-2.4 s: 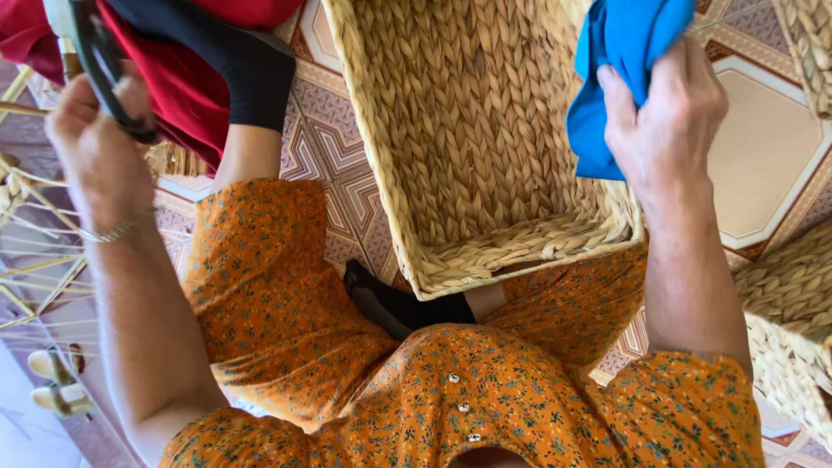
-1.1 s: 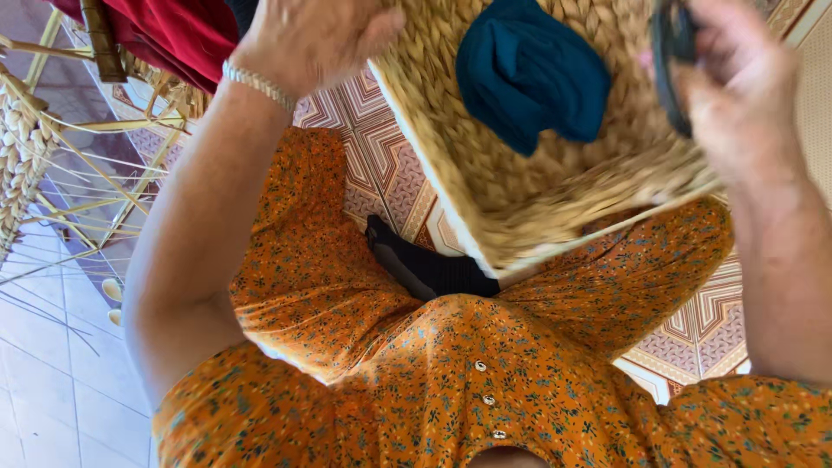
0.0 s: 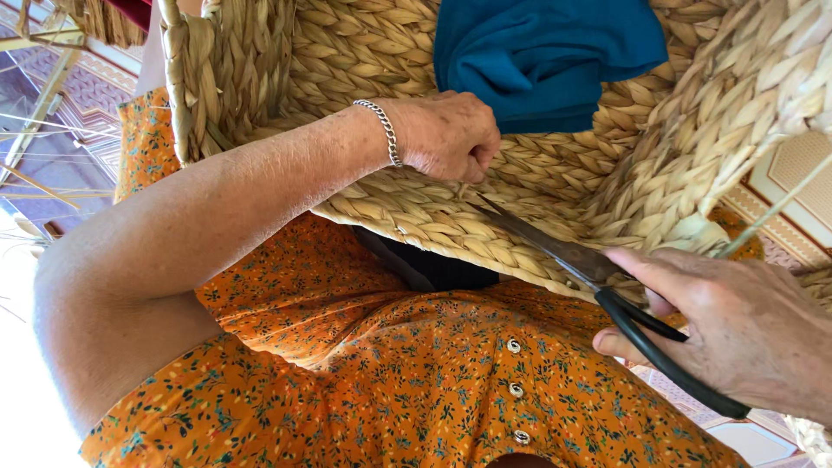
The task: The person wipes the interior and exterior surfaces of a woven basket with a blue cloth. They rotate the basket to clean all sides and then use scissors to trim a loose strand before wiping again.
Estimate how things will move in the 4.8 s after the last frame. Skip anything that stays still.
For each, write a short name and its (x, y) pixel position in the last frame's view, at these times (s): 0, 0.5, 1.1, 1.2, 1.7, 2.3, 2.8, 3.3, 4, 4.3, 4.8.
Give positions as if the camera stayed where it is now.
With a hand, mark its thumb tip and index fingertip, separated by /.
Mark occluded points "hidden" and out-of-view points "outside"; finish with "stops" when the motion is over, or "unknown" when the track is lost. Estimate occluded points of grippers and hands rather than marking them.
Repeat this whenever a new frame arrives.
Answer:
rectangular woven basket: (481, 117) (464, 115) (533, 111) (533, 111) (533, 111) (533, 111) (526, 15) outside outside outside outside
blue cloth: (539, 58) (539, 58) (539, 58) (539, 58) outside (732, 157) outside outside outside outside outside
black-handled scissors: (591, 276) (560, 263) (747, 287) outside outside outside stops
left hand: (471, 177)/(465, 173) (480, 173)/(475, 174) (454, 101)/(492, 7) (487, 135)/(575, 32) (364, 16)/outside (670, 181)/(740, 89) outside outside (267, 100)/outside (283, 64)/outside (279, 95)/outside
right hand: (602, 349)/(615, 249) (548, 311)/(553, 241) (720, 352)/(752, 245) outside (795, 106)/outside (660, 232)/outside outside outside outside outside outside

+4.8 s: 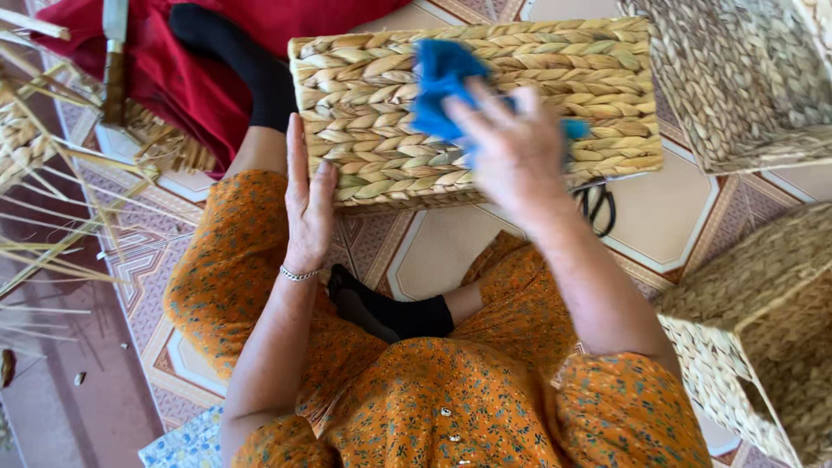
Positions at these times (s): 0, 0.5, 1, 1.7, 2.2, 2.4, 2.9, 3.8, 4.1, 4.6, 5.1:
rectangular woven basket: (474, 114) (474, 116) (465, 121) (478, 115) (473, 125) (466, 148) (466, 160) (471, 152) (469, 154) (461, 139) (477, 140)
blue cloth: (462, 97) (489, 83) (561, 67) (652, 89) (632, 169) (658, 182) (499, 177) (399, 229) (450, 192) (576, 70) (328, 141)
left hand: (324, 168)/(293, 120) (317, 164)/(290, 121) (319, 166)/(289, 119) (340, 112)/(302, 56) (384, 232)/(325, 192) (375, 252)/(333, 216) (363, 252)/(334, 225) (368, 263)/(348, 230) (368, 254)/(344, 222) (396, 229)/(341, 190) (399, 237)/(364, 200)
right hand: (470, 130)/(451, 107) (470, 116)/(466, 99) (556, 100)/(545, 67) (648, 92)/(675, 47) (632, 158)/(654, 131) (663, 185)/(697, 159) (478, 206)/(490, 182) (388, 264)/(377, 242) (471, 222)/(463, 201) (577, 63)/(582, 47) (324, 184)/(318, 175)

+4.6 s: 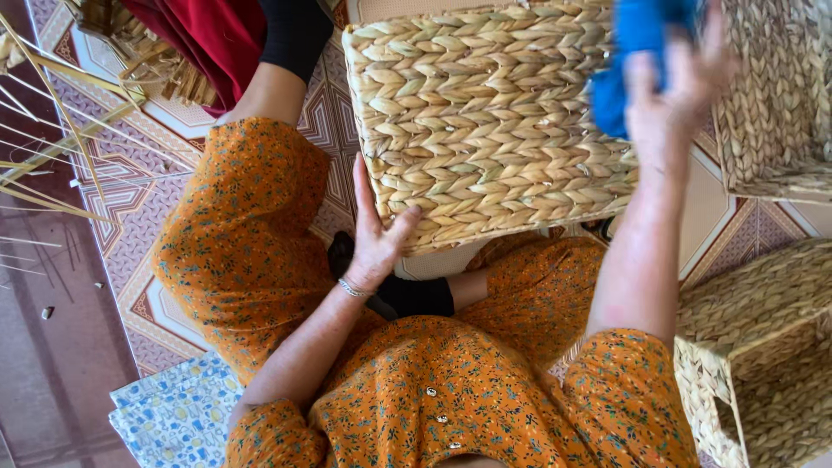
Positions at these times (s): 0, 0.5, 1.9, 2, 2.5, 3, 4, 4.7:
rectangular woven basket: (501, 124) (513, 125) (509, 127) (502, 131) (506, 131) (533, 68) (541, 60) (545, 56)
blue cloth: (637, 62) (350, 100) (542, 14) (614, 20) (687, 73) (713, 132) (624, 56) (415, 41)
left hand: (411, 210)/(355, 156) (410, 215)/(376, 168) (401, 209)/(353, 157) (400, 208)/(353, 154) (391, 113)/(353, 57) (412, 180)/(344, 100) (407, 160)/(345, 93) (378, 151)/(338, 95)
right hand: (641, 55)/(653, 37) (339, 147)/(333, 136) (561, 39)/(552, 26) (623, 43)/(628, 17) (680, 47)/(691, 36) (725, 110)/(750, 91) (605, 94)/(612, 69) (416, 109)/(391, 85)

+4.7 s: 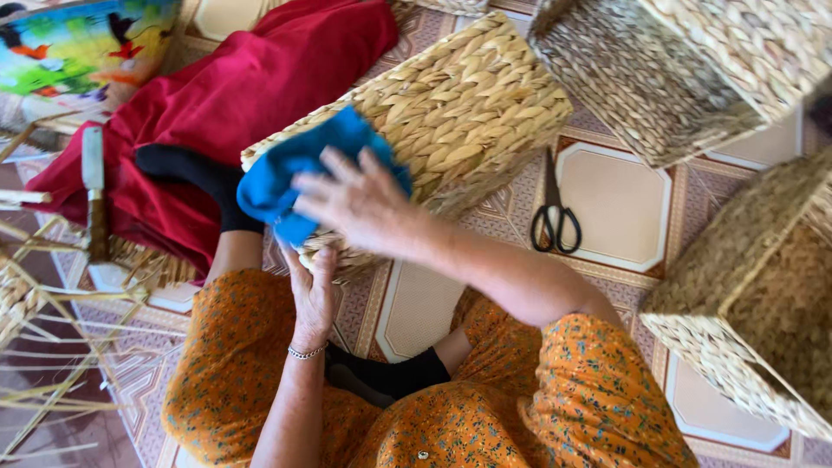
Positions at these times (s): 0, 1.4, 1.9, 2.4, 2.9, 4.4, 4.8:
rectangular woven basket: (422, 137) (405, 151) (393, 170) (385, 163) (390, 155) stops
blue cloth: (312, 169) (558, 88) (581, 194) (489, 125) (512, 115) stops
black-handled scissors: (554, 205) (554, 205) (554, 205) (554, 205) (542, 234) (569, 222) (558, 221)
left hand: (326, 254)/(283, 226) (322, 247)/(278, 213) (230, 206)/(230, 178) (230, 194)/(238, 169) (441, 208)/(458, 196) (475, 173)/(474, 163) (481, 167)/(479, 162)
right hand: (335, 212)/(308, 204) (565, 78)/(569, 73) (598, 182)/(595, 182) (489, 144)/(495, 115) (543, 243)/(561, 230) (566, 257)/(573, 200) (567, 254)/(565, 201)

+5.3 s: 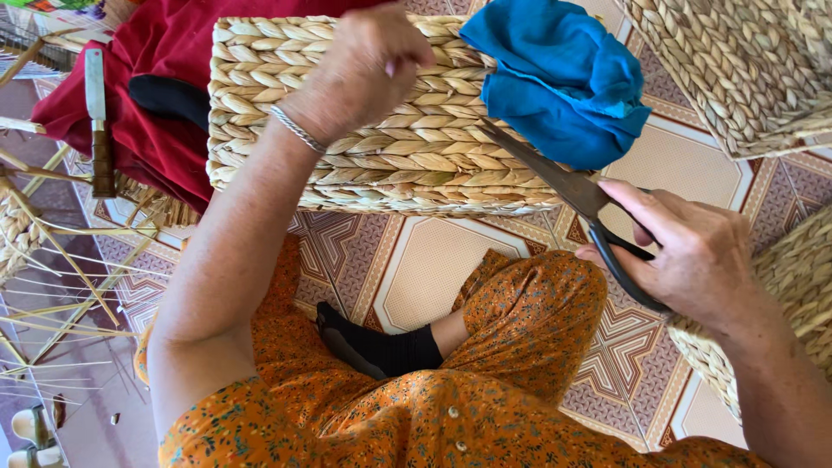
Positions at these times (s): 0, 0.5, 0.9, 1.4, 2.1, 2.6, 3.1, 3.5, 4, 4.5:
black-handled scissors: (588, 205) (562, 171) (561, 168) (547, 162) (577, 189) (565, 213) (499, 192) (549, 140) (503, 121) (481, 104)
left hand: (413, 55)/(424, 55) (440, 79)/(450, 67) (438, 78)/(445, 81) (442, 81)/(459, 68) (404, 56)/(402, 53) (291, 218)/(315, 201) (289, 125)/(282, 114) (438, 39)/(438, 35) (424, 29)/(425, 30) (432, 25)/(428, 25)
right hand: (587, 253)/(606, 186) (558, 218)/(579, 151) (561, 215)/(577, 149) (546, 207)/(551, 144) (587, 244)/(600, 168) (580, 258)/(599, 194) (532, 232)/(543, 171) (572, 192)/(597, 128) (527, 165)/(543, 104) (498, 161)/(523, 94)

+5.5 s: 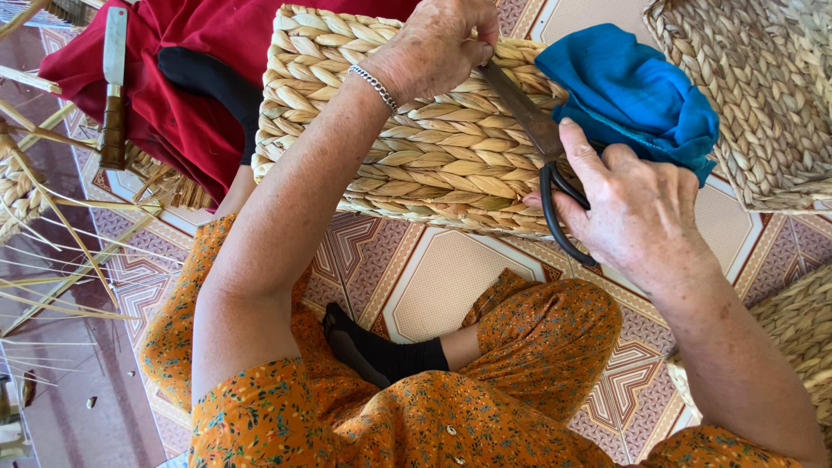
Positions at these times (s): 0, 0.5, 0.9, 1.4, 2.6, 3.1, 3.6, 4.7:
rectangular woven basket: (442, 124) (442, 124) (442, 124) (480, 153) (478, 150) (496, 152) (508, 146) (496, 131)
blue cloth: (630, 101) (630, 101) (630, 101) (630, 101) (626, 136) (287, 262) (704, 166) hidden
black-handled scissors: (549, 146) (590, 204) (695, 250) (647, 269) stops
left hand: (487, 49)/(484, 44) (460, 3)/(458, 24) (268, 111)/(238, 67) (364, 244)/(294, 140) (411, 268)/(306, 185) (386, 257)/(376, 207) (317, 208)/(320, 199) (365, 256)/(320, 193)
right hand: (538, 200)/(562, 125) (593, 259)/(625, 196) (670, 253)/(703, 243) (749, 204)/(791, 175) (638, 183)/(671, 158) (347, 290)/(299, 273) (711, 186)/(741, 156) (634, 159)/(615, 142)

